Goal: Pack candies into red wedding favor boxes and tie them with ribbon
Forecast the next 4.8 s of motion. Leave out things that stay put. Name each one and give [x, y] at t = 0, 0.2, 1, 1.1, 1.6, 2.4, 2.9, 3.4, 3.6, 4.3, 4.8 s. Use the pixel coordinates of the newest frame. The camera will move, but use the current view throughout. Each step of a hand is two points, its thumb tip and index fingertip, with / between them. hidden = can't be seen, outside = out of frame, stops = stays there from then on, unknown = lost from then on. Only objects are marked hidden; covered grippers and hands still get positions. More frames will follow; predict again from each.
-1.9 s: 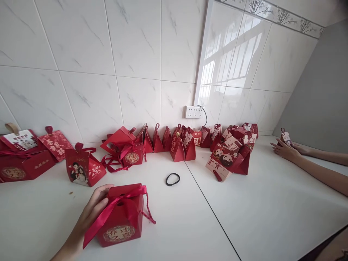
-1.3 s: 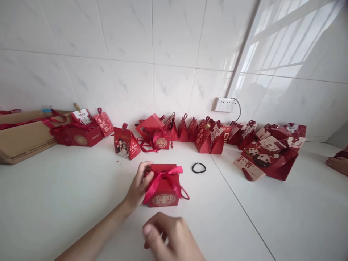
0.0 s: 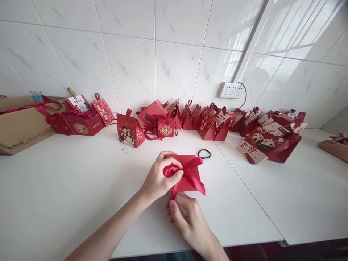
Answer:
left hand: [180, 170]/[181, 171] [180, 170]/[182, 171] [180, 172]/[181, 172] [180, 172]/[182, 172] [180, 172]/[182, 173] [180, 172]/[181, 173] [180, 174]/[181, 171] [177, 165]/[168, 161] [176, 162]/[172, 159] [167, 163]/[166, 171] [168, 163]/[167, 172]
right hand: [170, 200]/[173, 220] [169, 201]/[173, 221] [170, 203]/[176, 220] [170, 203]/[176, 219] [171, 203]/[177, 218] [201, 193]/[202, 206] [202, 165]/[206, 178] [198, 164]/[201, 175] [197, 168]/[201, 178] [202, 167]/[204, 178] [205, 166]/[204, 177]

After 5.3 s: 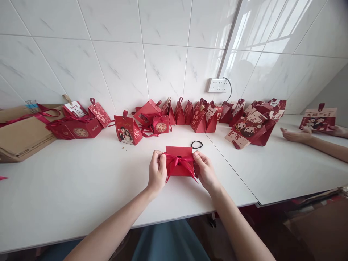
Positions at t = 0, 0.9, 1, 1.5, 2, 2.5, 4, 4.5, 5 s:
red favor box with satin bow and gold emblem: [179, 162] [180, 162] [180, 162] [180, 162] [180, 162] [180, 162] [180, 162] [194, 176] [269, 238]
left hand: [163, 153]/[163, 160] [165, 153]/[164, 161] [165, 153]/[164, 161] [165, 154]/[164, 161] [165, 153]/[164, 161] [166, 153]/[164, 161] [165, 153]/[164, 161] [182, 159]/[179, 169] outside
right hand: [194, 152]/[194, 161] [194, 153]/[195, 162] [194, 153]/[195, 162] [194, 153]/[195, 162] [194, 153]/[195, 162] [194, 153]/[195, 162] [176, 191]/[182, 152] [198, 190]/[210, 155] [259, 254]/outside

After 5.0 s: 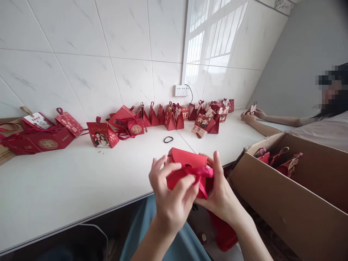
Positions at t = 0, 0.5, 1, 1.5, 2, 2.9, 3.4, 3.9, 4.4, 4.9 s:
red favor box with satin bow and gold emblem: [186, 172] [212, 184] [224, 191] [238, 197] [235, 186] [219, 164] [215, 163] [213, 164] stops
left hand: [192, 175]/[193, 177] [225, 205]/[237, 209] [244, 221]/[253, 229] [264, 238]/[272, 247] [257, 222]/[262, 226] [230, 184]/[233, 187] [225, 180]/[228, 184] [222, 180]/[226, 183] stops
right hand: [190, 187]/[216, 151] [219, 199]/[265, 169] [234, 209]/[292, 180] [244, 218]/[329, 195] [244, 207]/[312, 180] [223, 181]/[263, 154] [220, 180]/[255, 153] [218, 181]/[251, 154] stops

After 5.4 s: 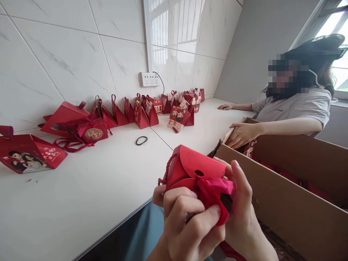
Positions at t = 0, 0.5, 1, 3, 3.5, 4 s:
red favor box with satin bow and gold emblem: [197, 180] [198, 178] [200, 178] [269, 158] [313, 158] outside
left hand: [211, 205]/[217, 211] [213, 202]/[220, 208] [215, 205]/[222, 210] [309, 195]/[318, 195] unknown

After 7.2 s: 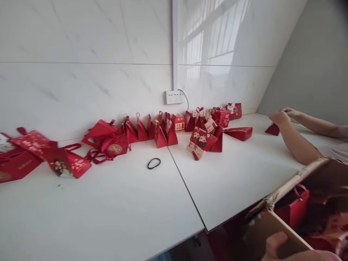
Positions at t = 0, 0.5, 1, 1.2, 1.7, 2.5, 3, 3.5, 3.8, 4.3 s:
red favor box with bride and groom picture: [67, 162] [67, 162] [67, 162] [71, 167] [71, 165] [116, 171] [117, 177] [107, 194] [109, 199] [107, 201]

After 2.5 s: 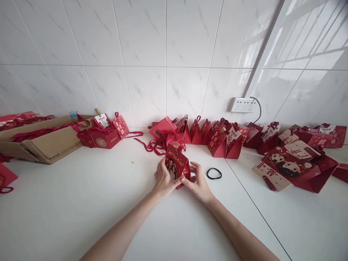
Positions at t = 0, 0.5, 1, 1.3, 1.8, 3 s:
red favor box with bride and groom picture: [177, 165] [180, 171] [181, 186] [187, 193] stops
left hand: [183, 176]/[166, 156] [170, 166]/[168, 165] [180, 172]/[177, 176] [187, 181]/[185, 178] [186, 177]/[195, 177] [184, 179]/[193, 175]
right hand: [182, 177]/[189, 163] [188, 174]/[188, 166] [192, 180]/[197, 168] [193, 180]/[193, 181] stops

